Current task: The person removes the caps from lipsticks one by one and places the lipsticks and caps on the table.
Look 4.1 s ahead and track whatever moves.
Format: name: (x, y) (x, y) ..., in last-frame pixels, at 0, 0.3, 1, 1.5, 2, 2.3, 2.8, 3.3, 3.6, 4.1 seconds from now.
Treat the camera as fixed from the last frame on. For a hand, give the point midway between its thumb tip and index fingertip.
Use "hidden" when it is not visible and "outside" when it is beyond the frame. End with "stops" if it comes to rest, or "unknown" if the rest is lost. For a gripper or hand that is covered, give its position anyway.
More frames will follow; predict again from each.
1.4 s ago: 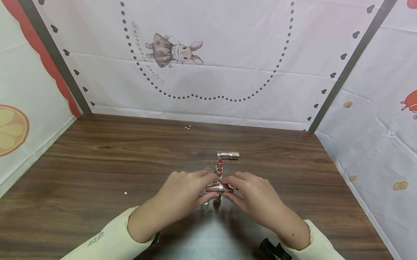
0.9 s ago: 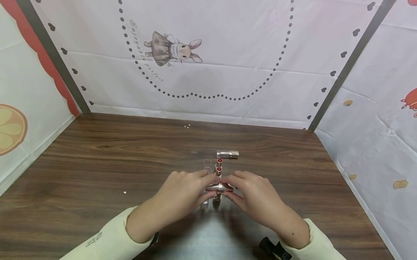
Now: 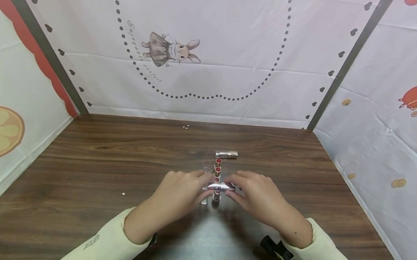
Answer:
red and gold lipstick: (224, 186) (225, 185) (225, 186) (226, 188) (228, 190) (229, 192) (227, 197) (224, 205) (222, 209) (219, 210)
clear plastic lipstick cap: (208, 186) (208, 186) (207, 186) (207, 185) (207, 186) (205, 188) (203, 190) (202, 192) (203, 196) (205, 200)
left hand: (206, 187) (205, 186) (205, 185) (205, 184) (205, 185) (202, 185) (199, 186) (198, 189) (198, 194) (197, 200)
right hand: (216, 188) (217, 188) (217, 187) (219, 190) (219, 191) (219, 193) (219, 199) (216, 207) (213, 210) (211, 211)

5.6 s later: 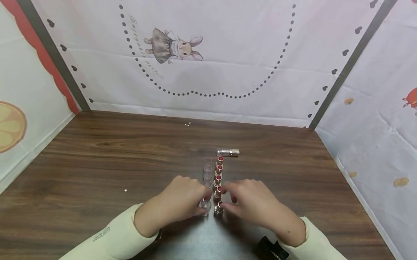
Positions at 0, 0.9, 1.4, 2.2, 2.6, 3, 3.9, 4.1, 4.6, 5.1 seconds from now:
red and gold lipstick: (231, 153) (229, 153) (229, 153) (240, 157) (235, 169) (230, 181) (227, 183) stops
clear plastic lipstick cap: (222, 152) (221, 153) (221, 152) (232, 153) (225, 166) (220, 178) (217, 182) stops
left hand: (197, 206) (196, 208) (200, 202) (204, 189) (203, 178) (207, 175) (207, 182) stops
right hand: (213, 198) (221, 153) (222, 153) (232, 158) (226, 172) (221, 182) (218, 186) stops

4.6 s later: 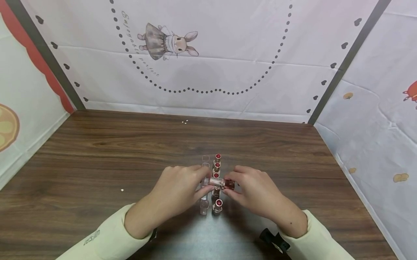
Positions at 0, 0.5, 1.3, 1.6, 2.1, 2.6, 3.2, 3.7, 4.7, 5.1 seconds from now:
red and gold lipstick: (224, 183) (224, 184) (222, 188) (222, 186) (222, 189) (222, 190) (221, 194) (221, 191) stops
clear plastic lipstick cap: (214, 182) (213, 182) (211, 187) (211, 185) (211, 188) (210, 189) (210, 193) (210, 190) stops
left hand: (203, 183) (204, 183) (205, 188) (205, 188) (205, 189) (204, 190) (204, 193) (207, 190) stops
right hand: (216, 187) (214, 187) (213, 191) (213, 191) (213, 192) (213, 194) (213, 197) (212, 194) stops

